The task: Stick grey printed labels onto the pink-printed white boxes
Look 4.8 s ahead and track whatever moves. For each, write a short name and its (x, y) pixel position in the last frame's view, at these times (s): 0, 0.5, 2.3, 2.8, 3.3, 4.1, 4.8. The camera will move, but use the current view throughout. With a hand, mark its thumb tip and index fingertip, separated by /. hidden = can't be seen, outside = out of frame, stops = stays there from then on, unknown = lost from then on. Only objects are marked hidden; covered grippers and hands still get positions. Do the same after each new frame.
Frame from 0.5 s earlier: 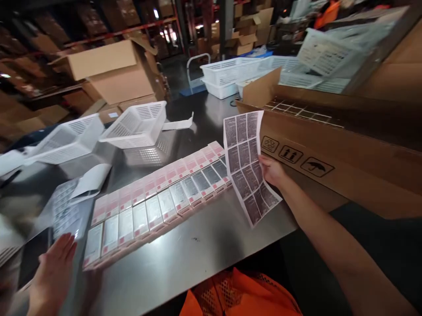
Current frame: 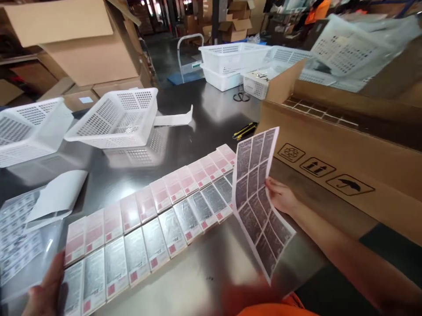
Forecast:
large sheet of grey labels: hidden (261, 183) (220, 221) (216, 212) (214, 204) (204, 209) (205, 221)

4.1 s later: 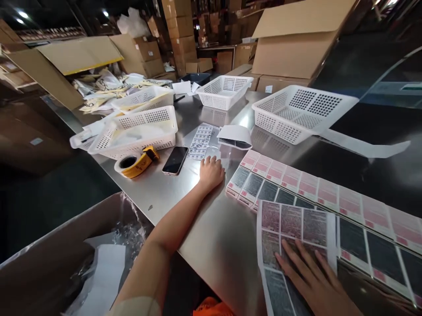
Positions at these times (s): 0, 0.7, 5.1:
large sheet of grey labels: (295, 250) (288, 260) hidden
left hand: (224, 168)/(221, 163) (226, 173)/(224, 173) (193, 221)/(189, 193)
right hand: outside/(279, 259) (285, 304)/(287, 257) unknown

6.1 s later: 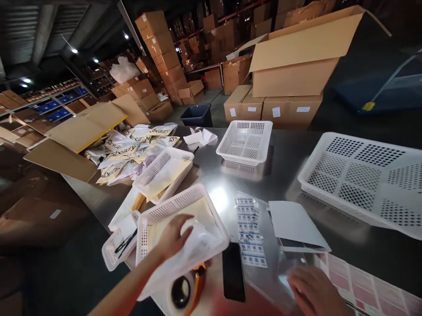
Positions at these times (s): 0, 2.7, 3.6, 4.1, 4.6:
large sheet of grey labels: hidden hidden hidden outside (279, 296)
folded white backing sheet: hidden (154, 250) (228, 307) (212, 299) (212, 299)
left hand: (191, 224)/(194, 218) (157, 289)/(154, 293) (248, 303)/(251, 281) outside outside

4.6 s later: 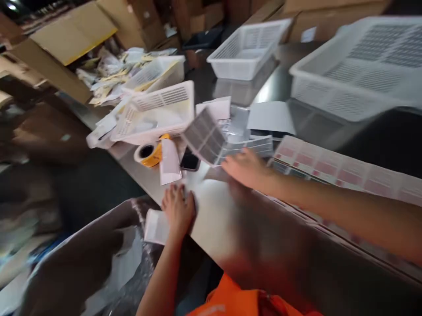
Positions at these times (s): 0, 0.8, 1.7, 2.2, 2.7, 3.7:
large sheet of grey labels: (221, 143) (367, 68) (333, 84) (333, 84) (333, 84) (277, 96)
pinkish-white label sheet: (157, 226) (147, 146) (389, 102) stops
left hand: (187, 193)/(181, 187) (173, 120)/(186, 142) (419, 3)/(378, 17) (223, 197)/(217, 183) (221, 198)/(216, 183) (183, 176)/(157, 175)
right hand: (230, 164)/(228, 170) (341, 90)/(350, 86) outside unknown

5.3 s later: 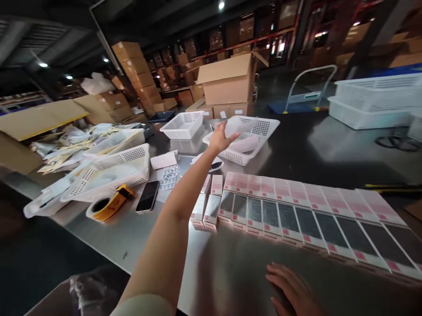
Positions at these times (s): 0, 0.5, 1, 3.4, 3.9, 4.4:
small folded label sheet: (164, 160) (164, 160) (175, 191) (190, 261) (195, 252) outside
row of grey-labelled boxes: (288, 221) (288, 221) (288, 221) (288, 221) (289, 224) (305, 267)
left hand: (227, 131)/(222, 124) (183, 157)/(181, 153) (161, 166)/(151, 170) (188, 220)/(188, 214) (197, 213)/(197, 209) (187, 248)/(188, 247)

